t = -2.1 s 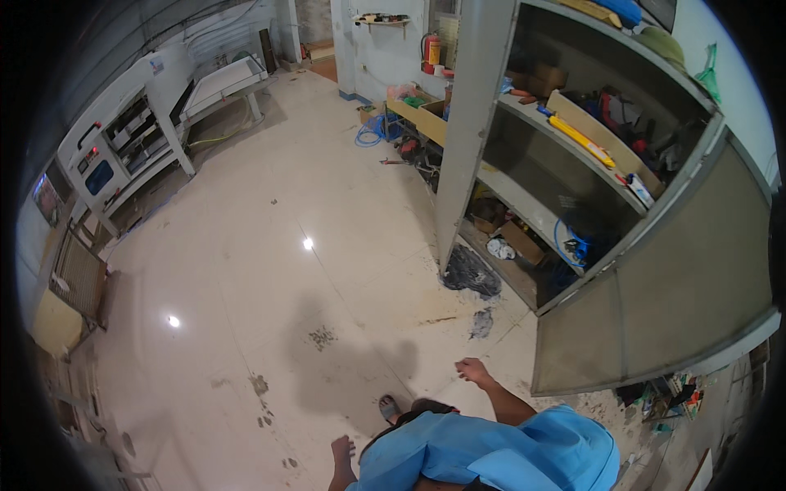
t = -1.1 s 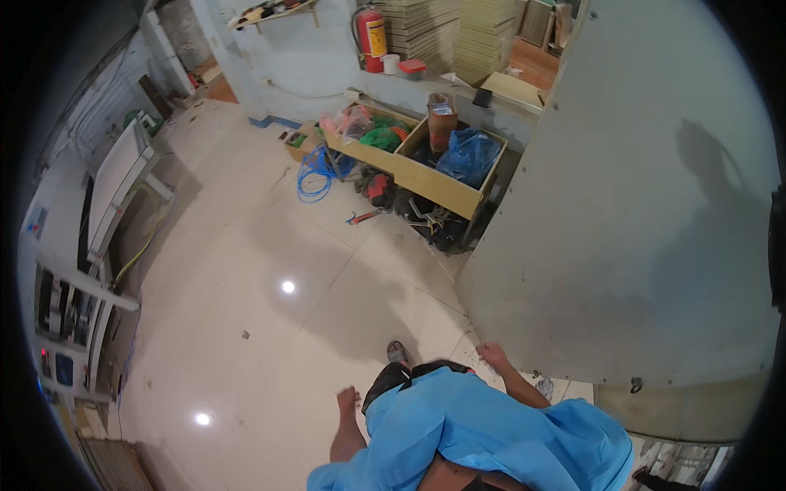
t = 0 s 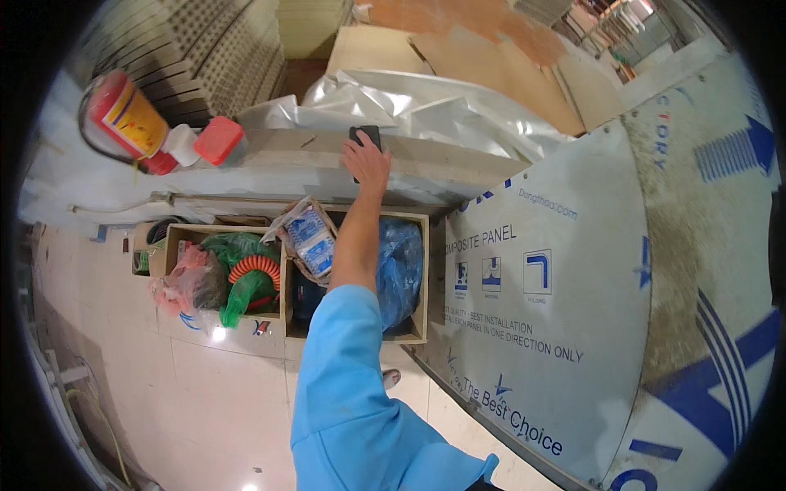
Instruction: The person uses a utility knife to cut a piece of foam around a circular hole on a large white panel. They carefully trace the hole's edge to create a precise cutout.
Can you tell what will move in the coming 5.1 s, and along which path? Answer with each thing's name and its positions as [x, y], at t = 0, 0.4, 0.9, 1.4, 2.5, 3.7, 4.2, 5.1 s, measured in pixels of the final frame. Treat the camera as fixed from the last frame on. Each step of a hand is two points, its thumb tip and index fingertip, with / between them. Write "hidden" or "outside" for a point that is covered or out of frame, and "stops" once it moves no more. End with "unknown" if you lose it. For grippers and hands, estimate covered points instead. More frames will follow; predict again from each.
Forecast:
left hand: [385, 153]/[357, 134] [380, 152]/[357, 131] [385, 152]/[351, 129] [410, 242]/[393, 217] [379, 156]/[353, 132] [414, 232]/[397, 203] outside outside
right hand: [449, 427]/[445, 426] [429, 445]/[427, 444] [427, 442]/[424, 442] [430, 436]/[429, 436] [425, 444]/[422, 440] [416, 436]/[415, 433] [423, 415]/[420, 412] outside

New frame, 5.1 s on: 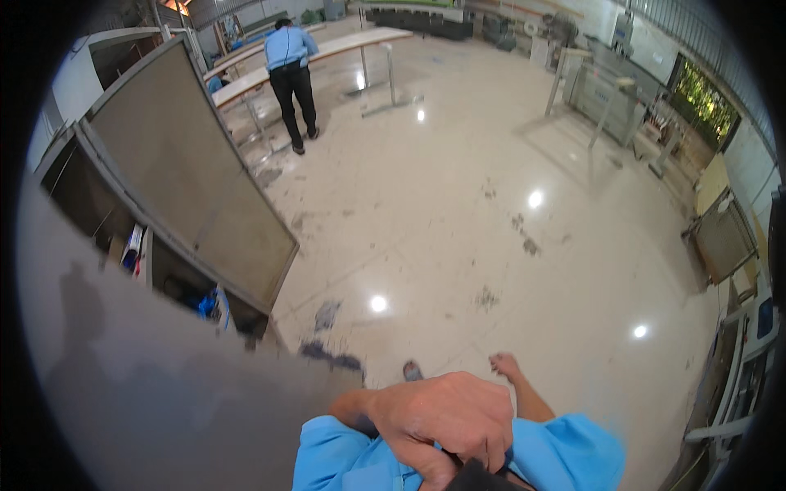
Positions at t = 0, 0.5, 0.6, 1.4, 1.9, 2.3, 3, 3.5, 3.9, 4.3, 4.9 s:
left hand: [450, 485]/[477, 473] [373, 99]/[458, 83] [385, 63]/[459, 62] [369, 103]/[370, 111] [341, 139]/[342, 146] [348, 121]/[349, 125] [367, 46]/[366, 46] stops
right hand: [488, 357]/[490, 363] [478, 321]/[479, 328] [477, 290]/[479, 296] [434, 163]/[437, 167] [404, 108]/[405, 111] [385, 77]/[387, 81] [369, 40]/[368, 43] [362, 41]/[362, 43] [359, 41]/[359, 43] stops

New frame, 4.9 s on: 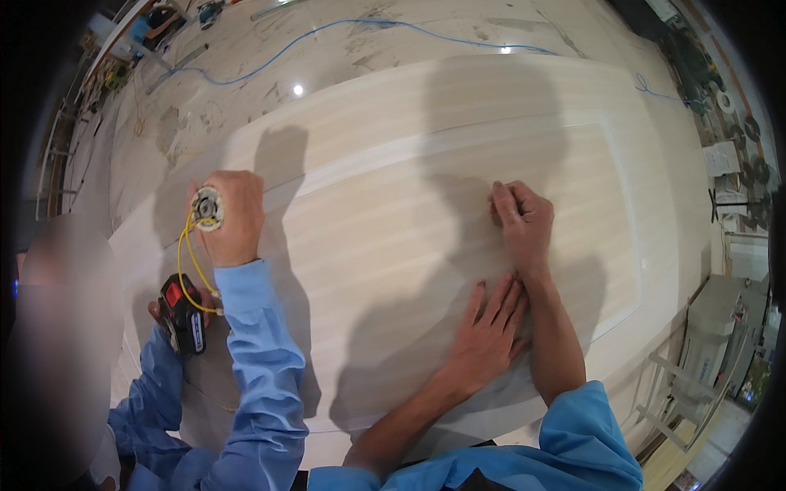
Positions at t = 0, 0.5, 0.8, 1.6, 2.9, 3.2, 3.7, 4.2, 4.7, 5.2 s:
left hand: [525, 342]/[521, 293] [525, 365]/[528, 300] [526, 364]/[525, 300] [531, 353]/[528, 290] unknown
right hand: [497, 185]/[495, 204] [497, 184]/[496, 204] [498, 182]/[493, 203] [522, 170]/[508, 197] [554, 166]/[532, 193] [558, 163]/[533, 188] [524, 180]/[513, 199] [415, 445]/[419, 435] [315, 485]/[317, 475] [245, 476]/[246, 468]

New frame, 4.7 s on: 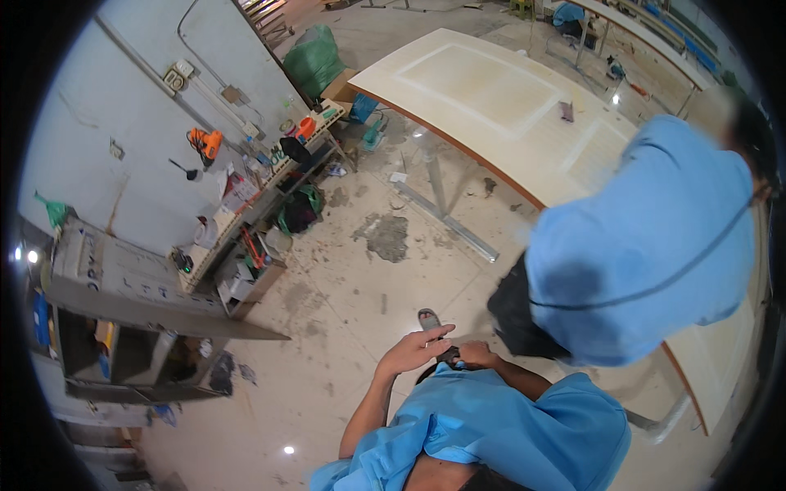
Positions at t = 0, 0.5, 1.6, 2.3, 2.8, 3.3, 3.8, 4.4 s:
orange utility knife: hidden [466, 278] [605, 103] [563, 74] [553, 77] [555, 74] [564, 80] [551, 80]
small pale yellow block: hidden hidden [543, 79] [536, 67] [539, 63] [543, 59] [553, 65] [538, 59]
left hand: [445, 342]/[448, 329] [362, 250]/[361, 249] [538, 81]/[539, 72] [538, 65]/[539, 71] [536, 54]/[539, 66] [538, 50]/[536, 61] [546, 56]/[542, 65] [535, 50]/[533, 65]
right hand: [455, 360]/[463, 355] [473, 272]/[479, 271] [600, 102]/[602, 103] [559, 75]/[562, 78] [549, 77]/[558, 81] [552, 72]/[561, 77] [561, 77]/[564, 82] [546, 76]/[552, 78]

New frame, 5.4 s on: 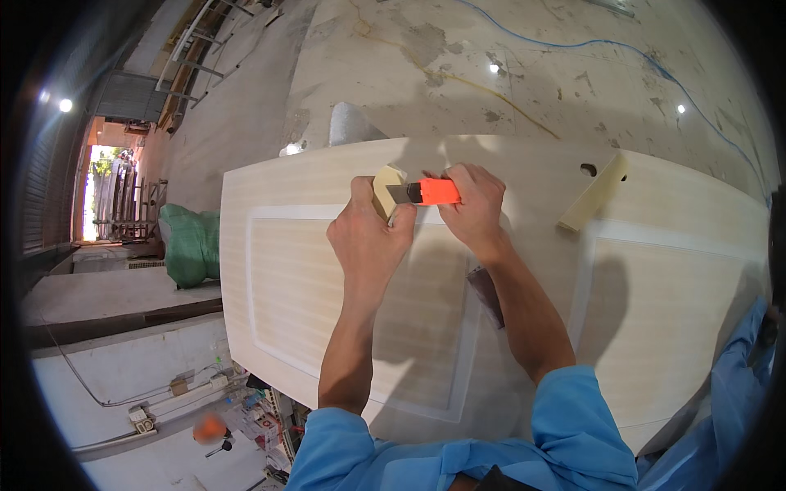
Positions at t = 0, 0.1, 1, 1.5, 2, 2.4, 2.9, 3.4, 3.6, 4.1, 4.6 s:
orange utility knife: [435, 191] [435, 192] [483, 146] [446, 188] [468, 147] [459, 182] [451, 174] [451, 170] [456, 176] [454, 178] [449, 186]
small pale yellow block: [387, 190] [388, 191] [381, 279] [398, 193] [483, 268] [413, 180] [431, 199] [411, 175] [414, 168] [408, 167] [401, 190]
left hand: [403, 204]/[378, 193] [405, 205]/[380, 196] [401, 260]/[380, 260] [417, 197]/[402, 205] [480, 239]/[462, 237] [420, 191]/[396, 195] [435, 196]/[414, 202] [424, 177]/[401, 181] [418, 172]/[396, 175] [409, 174]/[390, 178] [407, 199]/[383, 197]
right hand: [430, 177]/[450, 186] [434, 175]/[452, 184] [471, 148]/[482, 155] [439, 167]/[460, 184] [457, 149]/[472, 163] [445, 158]/[464, 175] [444, 160]/[462, 169] [447, 160]/[461, 167] [448, 156]/[463, 171] [446, 158]/[469, 176] [449, 165]/[458, 172]

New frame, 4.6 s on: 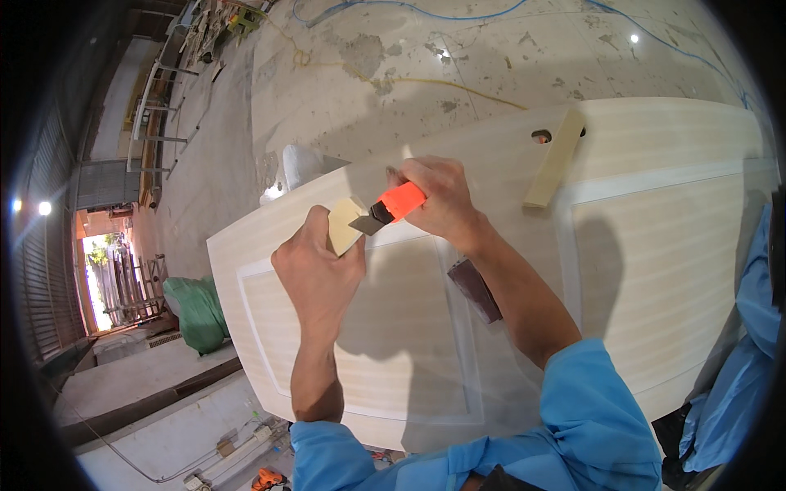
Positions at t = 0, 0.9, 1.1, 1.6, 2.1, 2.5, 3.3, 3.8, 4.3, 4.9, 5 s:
orange utility knife: [397, 203] [392, 209] [392, 207] [436, 154] [416, 175] [413, 183] [419, 179] [404, 208] stops
small pale yellow block: [346, 225] [342, 223] [345, 226] [325, 194] [362, 203] [366, 199] [352, 275] [360, 224] [360, 223] [348, 219] [348, 218]
left hand: [355, 231]/[330, 237] [340, 223]/[320, 235] [347, 230]/[323, 240] [344, 171]/[349, 170] [331, 174]/[367, 185] [327, 176]/[376, 195] [313, 232]/[359, 278] [331, 197]/[371, 230] [322, 199]/[369, 218] [337, 225]/[349, 235] [335, 229]/[344, 239]
right hand: [391, 182]/[402, 186] [381, 193]/[402, 199] [383, 192]/[398, 195] [414, 155]/[425, 162] [407, 163]/[427, 174] [405, 160]/[426, 174] [403, 172]/[421, 184] [388, 185]/[412, 196] stops

